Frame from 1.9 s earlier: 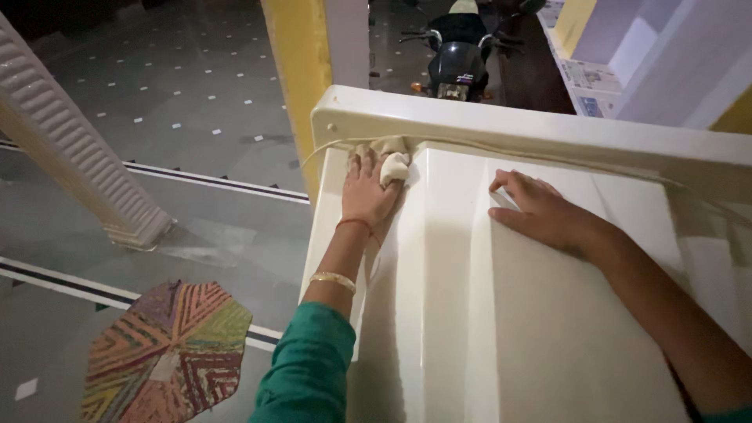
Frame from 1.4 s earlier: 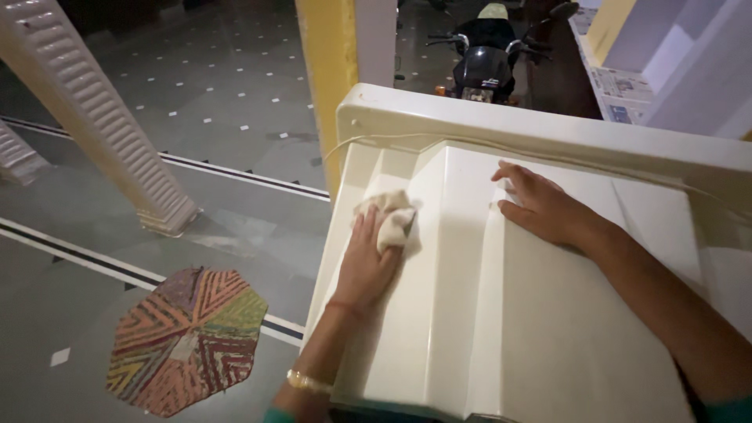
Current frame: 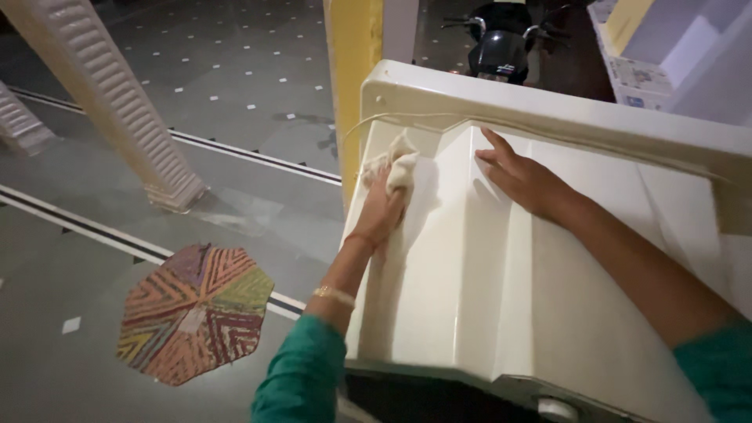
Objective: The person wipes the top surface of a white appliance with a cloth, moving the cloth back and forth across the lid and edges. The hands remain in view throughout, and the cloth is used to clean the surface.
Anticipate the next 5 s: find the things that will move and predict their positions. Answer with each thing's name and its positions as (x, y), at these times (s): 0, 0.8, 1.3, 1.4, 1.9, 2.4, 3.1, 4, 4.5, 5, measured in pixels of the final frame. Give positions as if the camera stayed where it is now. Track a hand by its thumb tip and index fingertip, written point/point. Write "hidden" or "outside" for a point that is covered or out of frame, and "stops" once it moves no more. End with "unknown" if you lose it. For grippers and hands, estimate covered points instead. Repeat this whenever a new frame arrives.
cream cleaning cloth: (396, 165) (456, 187) (557, 157) (571, 156) (669, 165) (664, 183) (639, 154) outside (679, 164) (739, 203)
left hand: (406, 184)/(395, 159) (405, 156)/(429, 152) (499, 112)/(504, 113) (519, 125)/(512, 134) (561, 173)/(541, 146) (562, 170)/(546, 146) (587, 201)/(578, 161) (634, 202)/(594, 146) (611, 184)/(593, 151) (609, 182)/(590, 153)
right hand: (488, 172)/(488, 127) (485, 156)/(492, 112) (520, 191)/(526, 153) (517, 190)/(523, 151) (658, 182)/(669, 158) (637, 189)/(657, 176) (632, 161)/(644, 152) outside/(751, 167) (649, 179)/(674, 158) (726, 206)/(737, 216)

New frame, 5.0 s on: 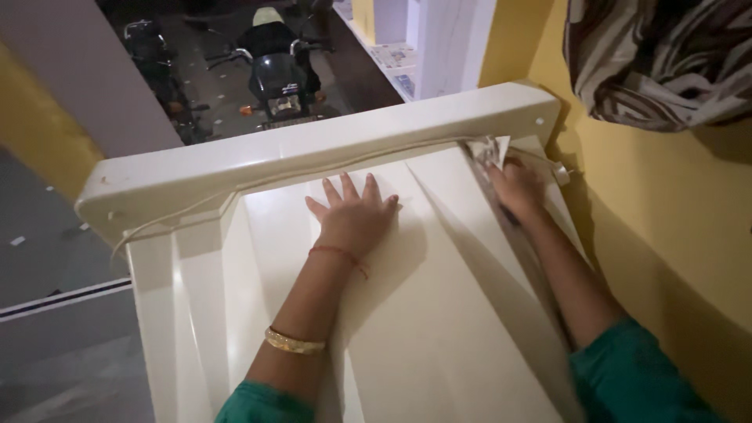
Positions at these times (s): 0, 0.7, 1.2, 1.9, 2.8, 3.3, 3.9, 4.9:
cream cleaning cloth: (493, 156) (531, 160) (558, 204) (476, 147) (499, 249) (443, 238) (402, 208) (343, 208)
thin cream power cord: (353, 161) (353, 161) (353, 161) (353, 161) (353, 161) (355, 172) (342, 179) (363, 174)
left hand: (393, 201)/(368, 177) (393, 203)/(371, 176) (399, 199)/(374, 173) (409, 194)/(372, 179) (386, 173)/(374, 176) (352, 169)/(353, 160) (350, 171)/(347, 166) (398, 203)/(345, 183)
right hand: (488, 164)/(499, 165) (526, 166)/(535, 164) (548, 214)/(570, 194) (475, 148)/(476, 140) (475, 224)/(471, 213) (441, 167)/(437, 148) (369, 213)/(361, 204) (398, 119)/(385, 143)

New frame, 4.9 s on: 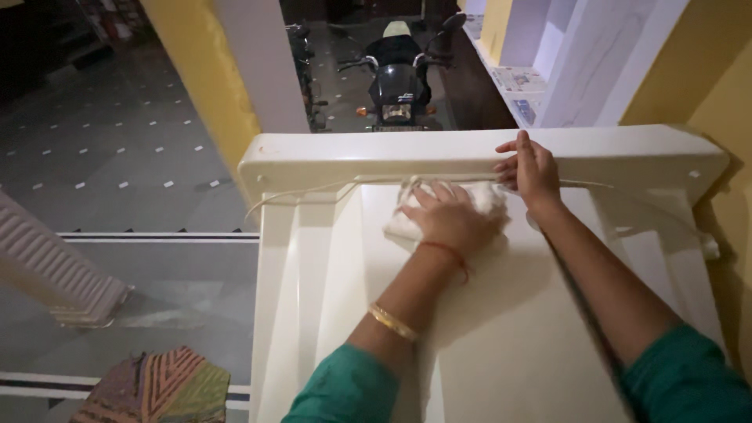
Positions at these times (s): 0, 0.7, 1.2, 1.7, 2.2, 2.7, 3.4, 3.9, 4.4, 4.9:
cream cleaning cloth: (447, 208) (375, 206) (372, 219) (343, 197) (304, 235) (308, 246) (306, 208) (296, 250) (295, 308) (294, 221)
thin cream power cord: (476, 180) (462, 177) (451, 178) (459, 179) stops
left hand: (506, 216)/(453, 185) (405, 201)/(371, 183) (411, 223)/(378, 197) (358, 189)/(349, 191) (320, 231)/(295, 214) (321, 259)/(307, 233) (322, 204)/(301, 189) (322, 256)/(306, 225) (323, 318)/(281, 279) (329, 218)/(292, 200)
right hand: (525, 132)/(502, 154) (488, 157)/(489, 169) (459, 191)/(462, 185) (498, 202)/(492, 196) (499, 210)/(498, 207) (331, 279)/(327, 272) (331, 311)/(331, 298) (342, 278)/(326, 245) (344, 276)/(333, 248) (344, 277)/(327, 222)

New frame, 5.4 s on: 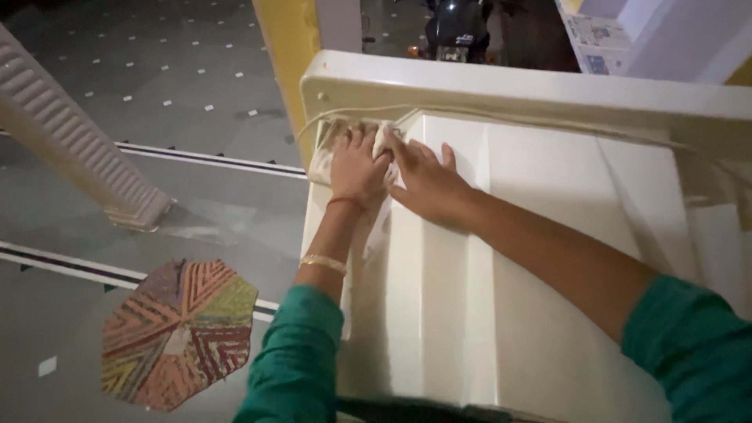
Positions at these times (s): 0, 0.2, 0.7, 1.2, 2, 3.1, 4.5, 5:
cream cleaning cloth: (358, 147) (351, 179) (350, 236) (381, 158) (424, 158) (425, 139) (341, 153) (332, 233)
left hand: (388, 157)/(381, 135) (380, 195)/(372, 162) (388, 245)/(375, 214) (415, 156)/(416, 147) (481, 190)/(478, 152) (458, 134)/(453, 116) (367, 150)/(333, 128) (348, 239)/(330, 208)
right hand: (392, 192)/(392, 131) (386, 199)/(386, 136) (359, 201)/(361, 134) (447, 148)/(465, 92) (474, 107)/(503, 75) (482, 114)/(509, 83) (465, 122)/(493, 89) (452, 140)/(475, 87)

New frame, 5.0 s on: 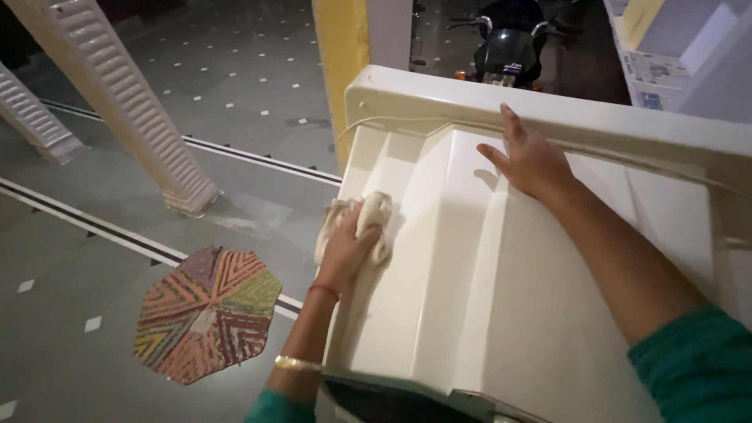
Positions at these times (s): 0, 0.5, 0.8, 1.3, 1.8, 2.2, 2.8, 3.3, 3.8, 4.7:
cream cleaning cloth: (362, 224) (391, 212) (426, 186) (505, 181) (519, 186) (549, 176) (587, 185) (590, 183) (583, 192) (589, 162)
thin cream power cord: (562, 148) (562, 148) (562, 148) (562, 148) (562, 148) (562, 148) (562, 148) (562, 148) (562, 148) (574, 139)
left hand: (376, 231)/(363, 203) (372, 193)/(398, 190) (387, 142)/(435, 124) (434, 130)/(446, 119) (468, 135)/(470, 114) (491, 150)/(493, 138) (505, 154)/(505, 146) (552, 160)/(544, 157) (547, 172)/(538, 175) (531, 129)/(533, 126)
right hand: (482, 151)/(509, 105) (436, 189)/(431, 142) (442, 179)/(437, 155) (524, 157)/(543, 134) (472, 193)/(473, 149) (525, 161)/(522, 132) (590, 159)/(620, 155) (606, 148)/(622, 132) (559, 160)/(558, 156) (526, 168)/(542, 125)

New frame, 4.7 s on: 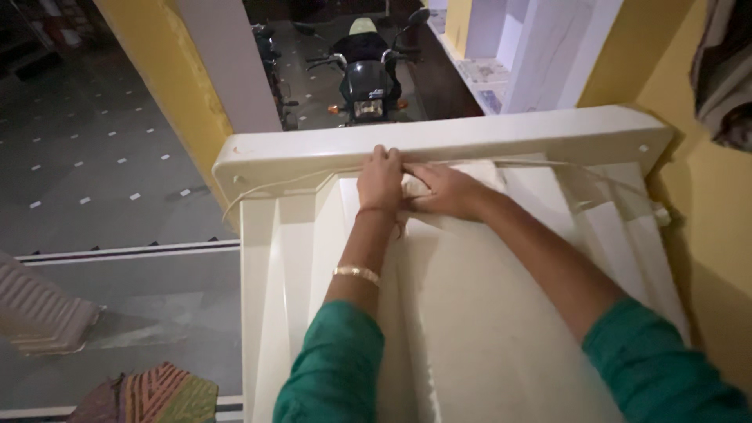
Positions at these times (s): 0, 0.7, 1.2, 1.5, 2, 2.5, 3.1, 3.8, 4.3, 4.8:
cream cleaning cloth: (452, 184) (474, 169) (438, 175) (437, 169) (495, 161) (526, 200) (461, 190) (420, 200) (474, 167) (505, 169)
thin cream power cord: (435, 162) (442, 144) (437, 148) (436, 151) (435, 153) (442, 159) (431, 161) (423, 158) (432, 155) (455, 156)
left hand: (396, 164)/(397, 160) (393, 158)/(393, 145) (400, 152)/(400, 150) (398, 155)/(398, 156) (398, 157)/(397, 159) (395, 163)/(400, 156) (394, 160)/(397, 159) (378, 146)/(382, 139) (386, 145)/(386, 143) (457, 161)/(437, 148)
right hand: (402, 207)/(402, 161) (455, 190)/(463, 168) (409, 197)/(403, 159) (430, 185)/(417, 166) (489, 166)/(502, 158) (528, 217)/(534, 202) (461, 210)/(463, 173) (401, 230)/(386, 202) (478, 183)/(479, 162) (506, 177)/(509, 154)

